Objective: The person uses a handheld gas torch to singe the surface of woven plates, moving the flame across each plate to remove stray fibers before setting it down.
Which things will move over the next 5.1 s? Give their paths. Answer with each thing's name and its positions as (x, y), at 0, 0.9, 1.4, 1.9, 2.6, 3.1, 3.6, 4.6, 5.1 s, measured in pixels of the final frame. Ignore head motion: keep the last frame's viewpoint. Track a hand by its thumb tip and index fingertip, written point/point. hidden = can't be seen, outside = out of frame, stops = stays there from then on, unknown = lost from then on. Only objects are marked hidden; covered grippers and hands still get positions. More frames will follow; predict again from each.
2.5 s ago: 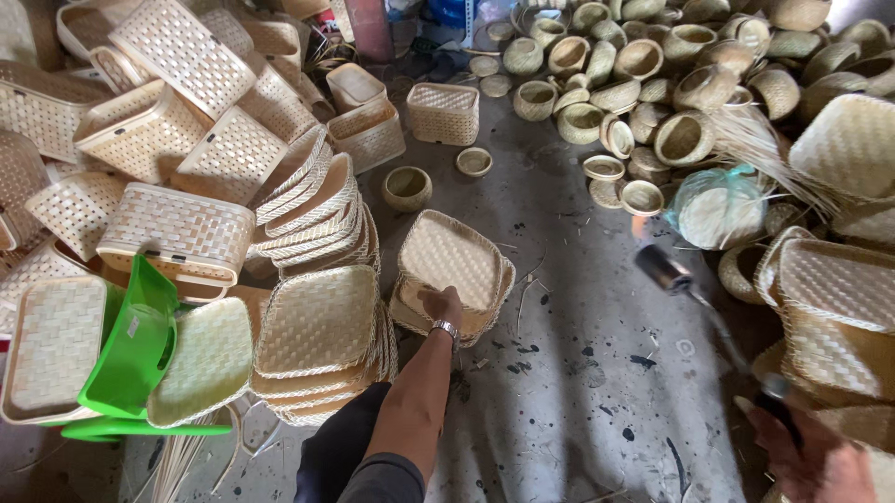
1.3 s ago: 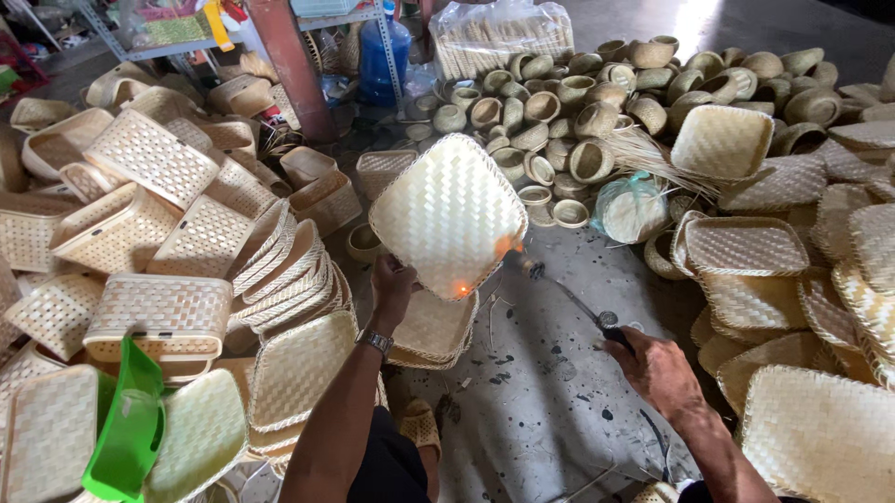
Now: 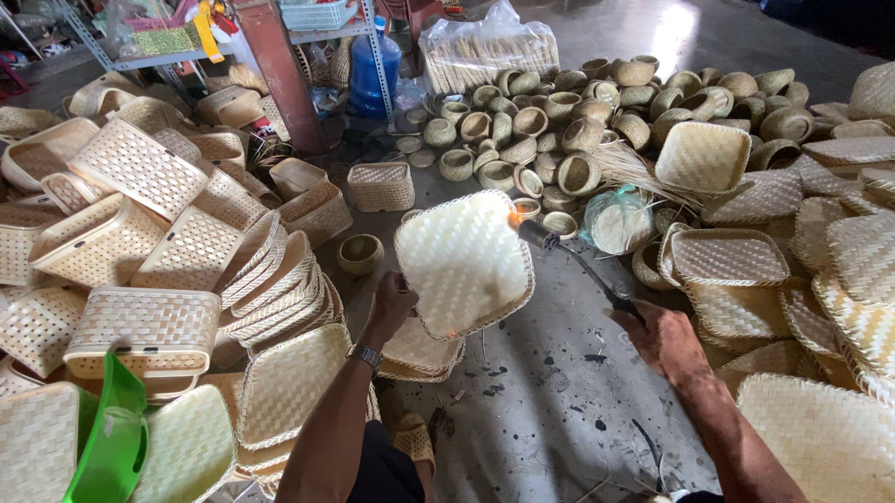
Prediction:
handheld gas torch: (590, 271) (533, 294) (564, 263) (656, 237) (576, 270) (552, 301) (539, 331) (569, 299) (577, 284)
square woven bamboo plate: (464, 264) (471, 262) (481, 267) (530, 260) (548, 379) (488, 267) (436, 235) (443, 252) (451, 265)
left hand: (415, 294)/(408, 286) (422, 291)/(415, 283) (428, 294)/(424, 287) (470, 304)/(472, 291) (516, 330)/(517, 311) (426, 267)/(431, 281) (379, 264)/(383, 257) (381, 263)/(387, 264) (388, 266)/(392, 273)
right hand: (620, 318)/(619, 304) (573, 336)/(569, 330) (592, 313)/(595, 302) (616, 292)/(623, 301) (588, 339)/(591, 330) (590, 347)/(584, 340) (576, 377)/(581, 365) (598, 342)/(607, 335) (603, 328)/(609, 317)

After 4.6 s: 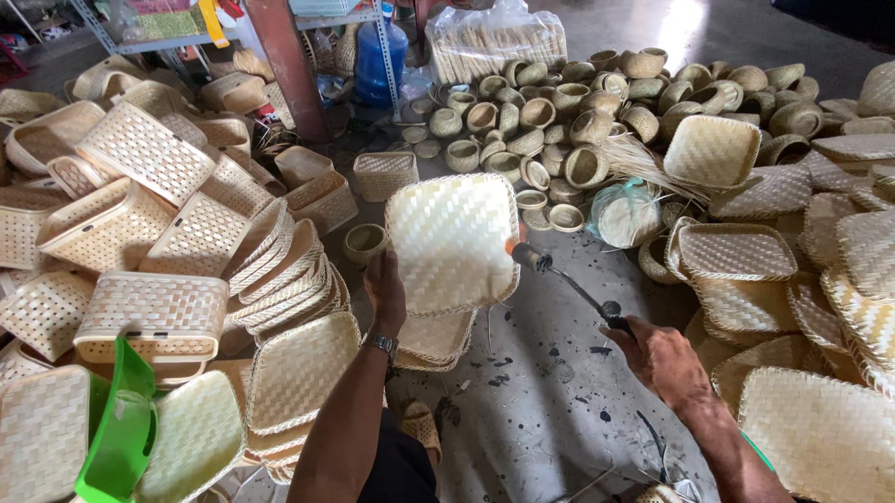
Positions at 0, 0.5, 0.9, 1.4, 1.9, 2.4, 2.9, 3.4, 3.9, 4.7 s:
handheld gas torch: (579, 291) (587, 275) (528, 269) (590, 300) (592, 296) (621, 265) (557, 291) (568, 313) (540, 302) (523, 313)
square woven bamboo plate: (452, 243) (459, 255) (473, 264) (457, 250) (459, 282) (518, 323) (506, 326) (475, 282) (480, 270) (452, 233)
left hand: (390, 252)/(395, 254) (397, 256)/(401, 263) (409, 259)/(415, 265) (395, 250)/(398, 257) (403, 257)/(404, 258) (456, 273)/(463, 266) (530, 302)/(513, 305) (452, 271)/(458, 277) (432, 265)/(439, 274) (403, 257)/(408, 247)
right hand: (608, 333)/(616, 326) (614, 319)/(619, 309) (566, 313)/(564, 311) (620, 347)/(620, 341) (629, 349)/(625, 338) (609, 334)/(612, 333) (577, 344)/(571, 338) (595, 361)/(588, 361) (578, 358)/(575, 359) (563, 363)/(563, 362)

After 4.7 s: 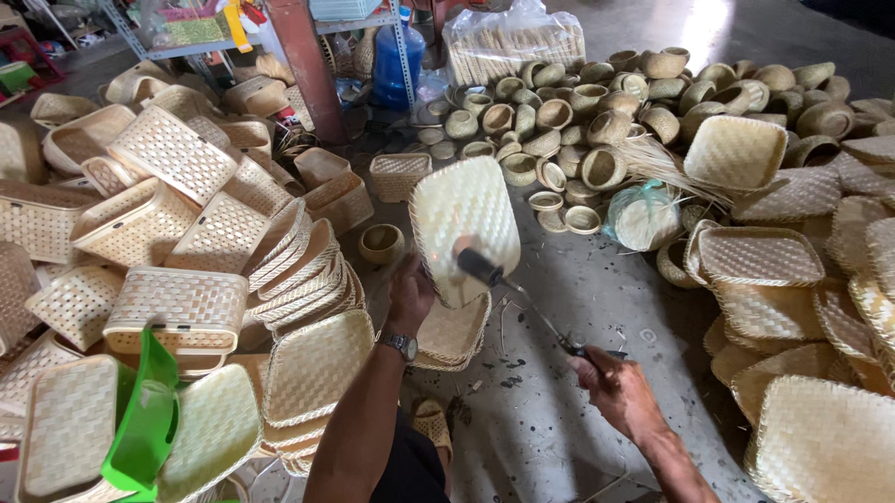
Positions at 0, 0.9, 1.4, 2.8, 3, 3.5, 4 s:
handheld gas torch: (534, 310) (583, 309) (619, 297) (559, 302) (583, 289) (641, 272) outside
square woven bamboo plate: (464, 231) (441, 212) (464, 232) (482, 247) (474, 242) (518, 347) outside
left hand: (415, 254)/(421, 244) (376, 246)/(390, 230) (388, 252)/(400, 233) (418, 254)/(426, 248) (411, 252)/(419, 243) (491, 309)/(497, 309) (761, 266)/(765, 263)
right hand: (574, 361)/(574, 360) (632, 364)/(626, 359) (678, 347)/(664, 334) (616, 342)/(605, 339) (639, 345)/(624, 336) (689, 339)/(693, 331) outside/(872, 359)

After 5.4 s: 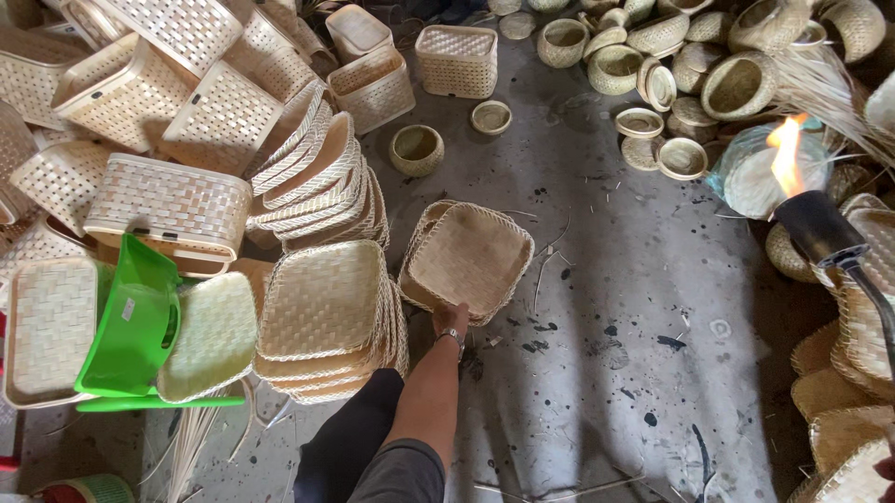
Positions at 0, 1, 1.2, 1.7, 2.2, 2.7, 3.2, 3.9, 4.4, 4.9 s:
handheld gas torch: hidden (701, 340) (684, 342) (714, 328) (727, 324) (736, 312) (777, 298) (646, 253) (718, 298) (864, 279)
square woven bamboo plate: (470, 261) (600, 155) (600, 155) (578, 180) (579, 193) (578, 216) (592, 253) (598, 287) (581, 245) (664, 308)
left hand: (461, 301)/(452, 309) (521, 211)/(510, 207) (512, 204)/(499, 203) (479, 217)/(473, 216) (483, 218)/(479, 214) (483, 226)/(480, 221) (489, 237)/(485, 229) (499, 249)/(495, 237) (492, 237)/(487, 229) (523, 273)/(520, 265)

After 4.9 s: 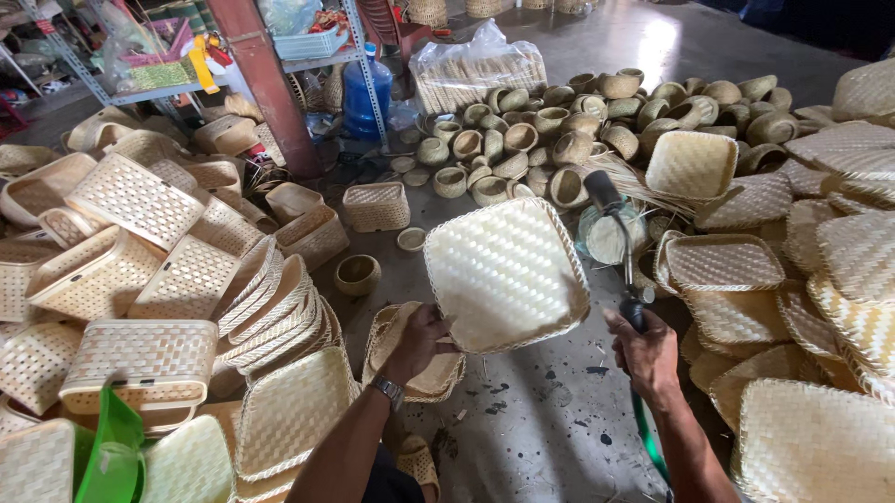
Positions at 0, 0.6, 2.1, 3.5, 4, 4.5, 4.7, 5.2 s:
handheld gas torch: (626, 254) (647, 254) (564, 329) (577, 345) (513, 272) (636, 289) (647, 263) (615, 279)
square woven bamboo plate: (505, 275) (562, 353) (437, 251) (447, 257) (470, 284) (486, 292) (512, 321) (532, 367)
left hand: (452, 318)/(449, 315) (457, 309)/(442, 288) (382, 284)/(387, 287) (385, 286)/(391, 290) (400, 289)/(405, 289) (408, 292)/(416, 299) (431, 300)/(439, 305) (527, 358)/(517, 346)
right hand: (606, 316)/(612, 323) (635, 323)/(641, 317) (588, 375)/(596, 374) (617, 394)/(607, 381) (558, 325)/(555, 312) (637, 349)/(646, 370) (628, 326)/(633, 333) (595, 334)/(601, 339)

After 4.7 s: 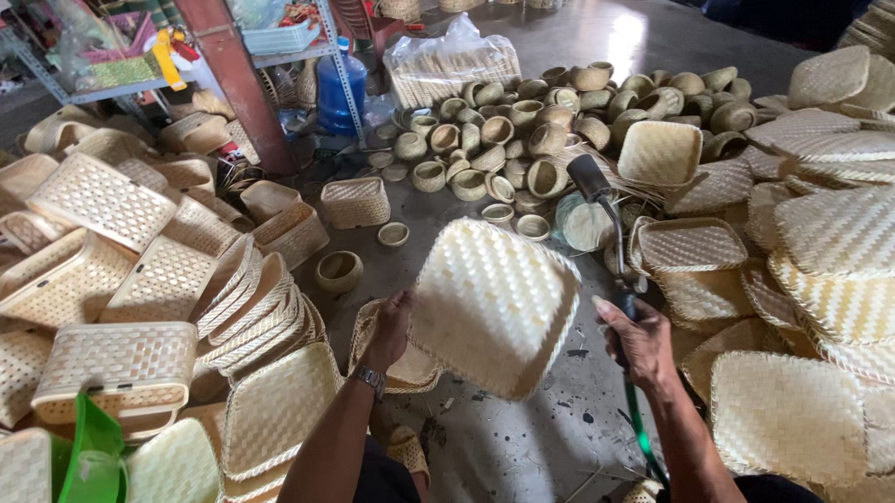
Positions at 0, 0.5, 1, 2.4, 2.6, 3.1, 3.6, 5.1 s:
handheld gas torch: (618, 245) (589, 262) (571, 280) (576, 282) (594, 288) (595, 291) (573, 302) (533, 267)
square woven bamboo plate: (492, 307) (512, 350) (499, 312) (435, 295) (436, 290) (431, 281) (427, 271) (427, 252)
left hand: (412, 291)/(420, 296) (507, 342)/(498, 331) (462, 310)/(461, 303) (380, 288)/(385, 288) (373, 284)/(381, 282) (359, 285)/(367, 299) (356, 282)/(361, 282) (368, 284)/(369, 271)
right hand: (602, 305)/(607, 312) (571, 315)/(577, 320) (581, 330)/(581, 335) (668, 316)/(629, 313) (692, 319)/(653, 316) (669, 334)/(649, 322) (662, 338)/(628, 332) (569, 326)/(564, 309)

